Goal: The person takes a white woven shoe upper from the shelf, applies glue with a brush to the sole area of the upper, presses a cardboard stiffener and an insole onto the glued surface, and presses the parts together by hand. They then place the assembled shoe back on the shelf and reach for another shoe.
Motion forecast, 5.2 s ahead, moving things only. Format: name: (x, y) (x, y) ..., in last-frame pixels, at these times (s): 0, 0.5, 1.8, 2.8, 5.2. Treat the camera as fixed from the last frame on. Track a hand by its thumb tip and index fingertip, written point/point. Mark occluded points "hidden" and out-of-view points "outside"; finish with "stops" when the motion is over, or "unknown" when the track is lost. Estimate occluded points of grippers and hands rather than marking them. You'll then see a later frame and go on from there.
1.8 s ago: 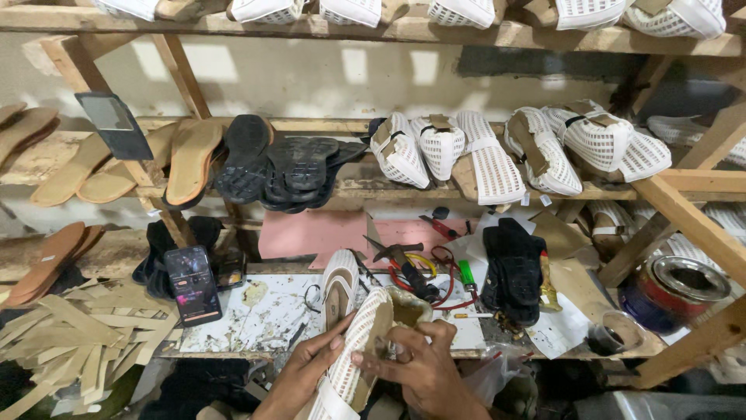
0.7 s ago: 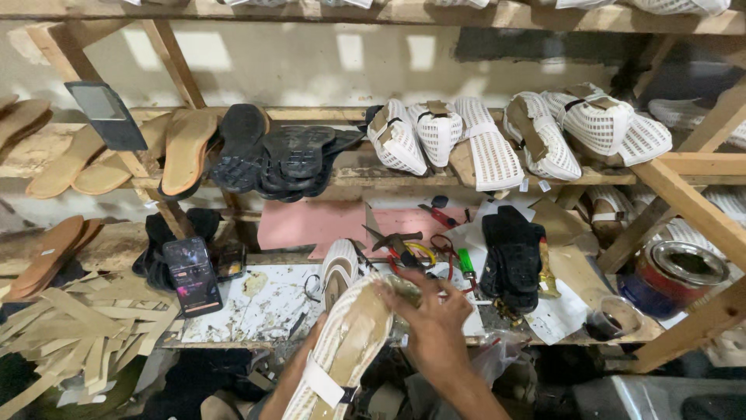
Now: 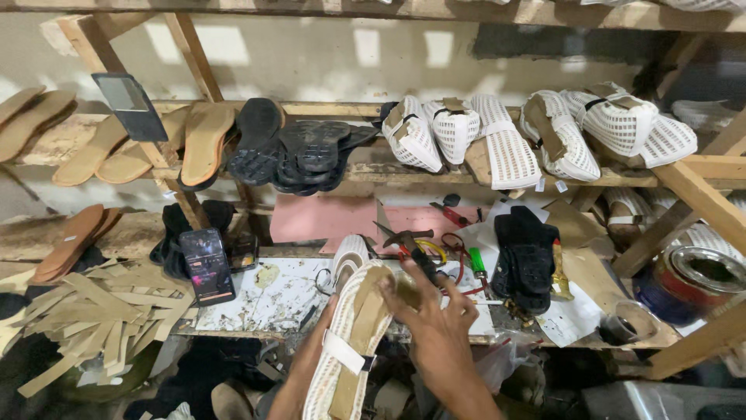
white woven shoe on a last: (347, 344) (349, 301) outside outside outside
left hand: (325, 305)/(360, 304) (322, 315)/(351, 290) outside outside outside
right hand: (417, 333)/(383, 296) (386, 348)/(406, 295) (454, 323)/(475, 297) (465, 290)/(496, 266) (474, 298)/(506, 275)

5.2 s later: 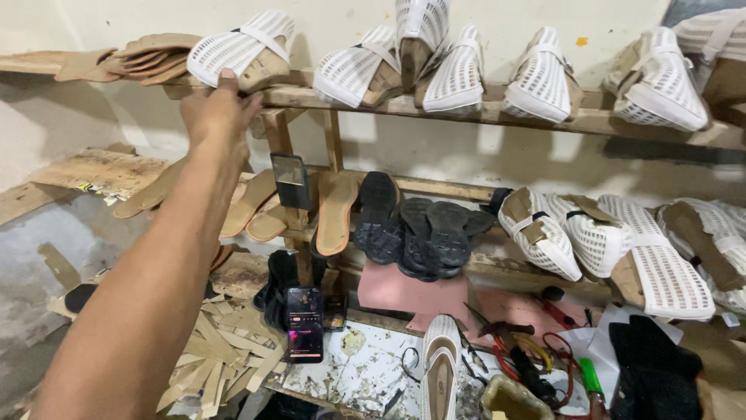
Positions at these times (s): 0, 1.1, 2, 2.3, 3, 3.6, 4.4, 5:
white woven shoe on a last: (359, 72) (354, 66) (341, 50) (337, 59) hidden hidden hidden hidden
white woven shoe on a last: (441, 371) (441, 371) (441, 371) (441, 371) (441, 371) (404, 349) (414, 369) (407, 368)
left hand: (227, 69)/(231, 71) (353, 69)/(352, 74) (324, 70)/(306, 40) (303, 87)/(311, 47) (420, 345)/(411, 318) (398, 362)/(400, 360) (417, 394)/(410, 391) (412, 385)/(402, 384)
right hand: (563, 409)/(606, 389) (545, 404)/(583, 378) (536, 413)/(571, 387) (534, 416)/(568, 386) (542, 393)/(569, 358) (561, 392)/(582, 367) (572, 406)/(595, 380) (562, 402)/(585, 379)

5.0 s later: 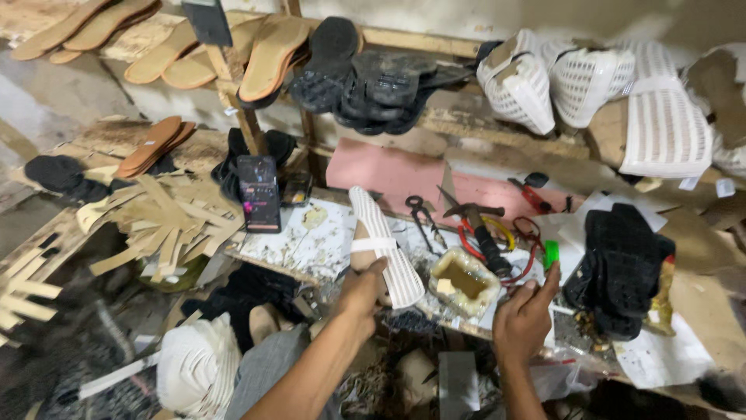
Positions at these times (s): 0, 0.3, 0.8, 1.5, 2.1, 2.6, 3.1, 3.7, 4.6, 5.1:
white woven shoe on a last: (381, 249) (394, 258) (404, 273) (404, 292) (399, 297) (396, 303) (405, 299) (413, 307) (403, 310) (399, 307)
left hand: (384, 264)/(377, 264) (389, 270)/(376, 265) (369, 271)/(383, 266) (368, 264)/(391, 273) (373, 270)/(398, 281) (383, 272)/(399, 269) (404, 269)/(415, 268) (415, 277)/(429, 277) (412, 272)/(426, 281) (402, 266)/(420, 278)
right hand: (529, 283)/(558, 263) (536, 291)/(563, 271) (496, 316)/(556, 286) (480, 315)/(542, 276) (470, 313)/(481, 280) (484, 306)/(488, 297) (472, 304)/(465, 275) (481, 313)/(462, 264) (455, 320)/(427, 303) (460, 324)/(434, 294)

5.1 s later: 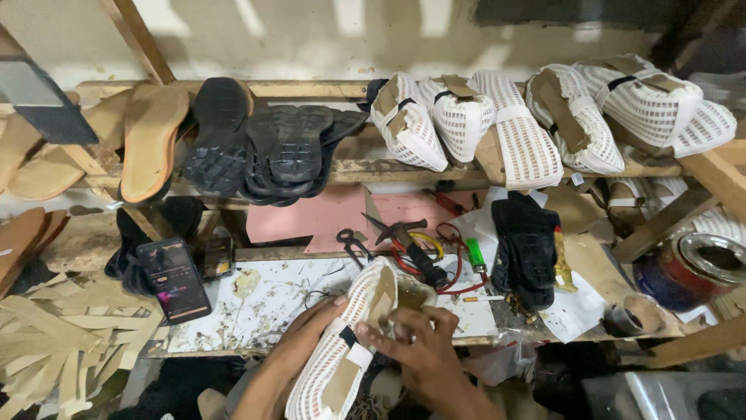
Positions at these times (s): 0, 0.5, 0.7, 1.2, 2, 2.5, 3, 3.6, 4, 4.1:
white woven shoe on a last: (344, 342) (342, 326) (353, 325) (356, 325) (352, 332) (349, 341) (347, 319) (346, 308) (351, 303) (351, 303)
left hand: (337, 301)/(357, 305) (332, 305)/(339, 286) (345, 304)/(350, 282) (353, 302)/(355, 279) (349, 305)/(357, 289) (347, 308)/(362, 297) (337, 291)/(352, 287) (333, 291)/(339, 272) (343, 289)/(340, 267) (342, 289)/(341, 266)
right hand: (404, 338)/(373, 319) (415, 311)/(408, 311) (396, 354)/(378, 312) (403, 341)/(377, 315) (412, 324)/(379, 294) (423, 306)/(393, 276) (387, 349)/(355, 330) (414, 316)/(418, 300) (391, 363)/(367, 321) (396, 362)/(363, 327)

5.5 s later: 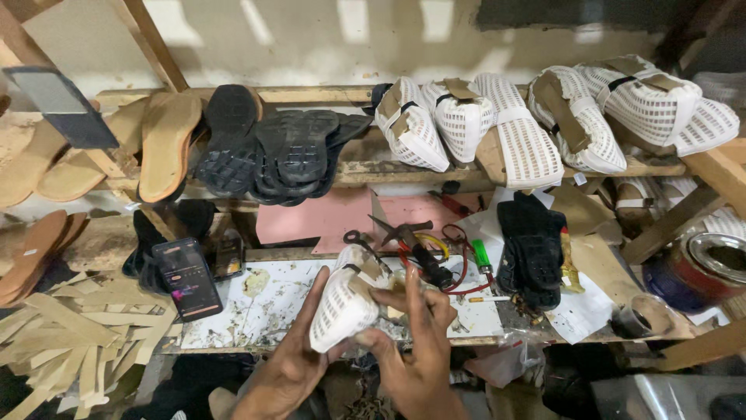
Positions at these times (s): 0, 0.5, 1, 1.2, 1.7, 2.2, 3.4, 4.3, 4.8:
white woven shoe on a last: (346, 300) (311, 304) (337, 317) (349, 317) (351, 308) (351, 303) (323, 278) (365, 323) (353, 326)
left hand: (314, 336)/(331, 286) (290, 325)/(295, 305) (339, 345)/(326, 298) (349, 343)/(340, 301) (352, 339)/(345, 295) (348, 343)/(343, 289) (297, 276)/(308, 255) (353, 274)/(376, 281) (341, 281)/(368, 290)
right hand: (356, 338)/(405, 274) (410, 321)/(409, 296) (417, 317)/(401, 320) (397, 367)/(375, 307) (401, 352)/(372, 298) (396, 340)/(367, 302) (407, 296)/(385, 261) (422, 288)/(387, 264) (411, 310)/(371, 286)

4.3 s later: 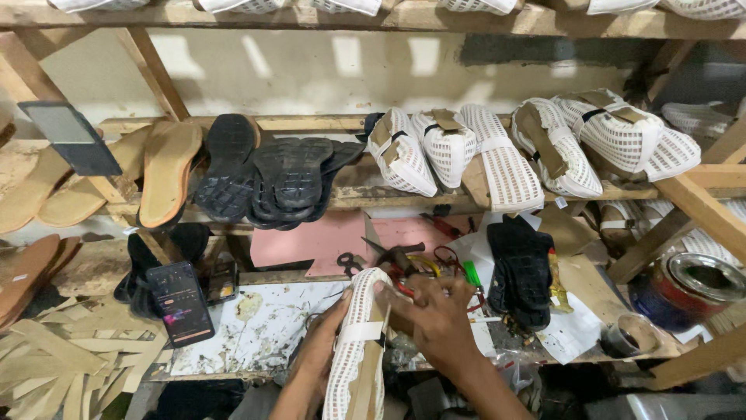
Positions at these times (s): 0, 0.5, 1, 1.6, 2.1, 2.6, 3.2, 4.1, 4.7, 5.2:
white woven shoe on a last: (358, 346) (346, 350) (337, 345) (353, 348) (355, 347) (351, 352) (330, 341) (358, 338) (353, 341) (351, 348)
left hand: (346, 297)/(369, 304) (334, 304)/(361, 313) (322, 311)/(348, 317) (340, 313)/(354, 299) (341, 312)/(351, 293) (338, 317)/(363, 315) (305, 318)/(339, 315) (341, 305)/(349, 287) (341, 306)/(344, 288) (340, 308)/(356, 302)
right hand: (414, 310)/(380, 287) (403, 333)/(364, 309) (402, 335)/(410, 317) (401, 348)/(376, 313) (409, 352)/(375, 326) (419, 339)/(384, 302) (392, 338)/(405, 313) (401, 358)/(373, 324) (370, 400)/(347, 379) (380, 378)/(350, 353)

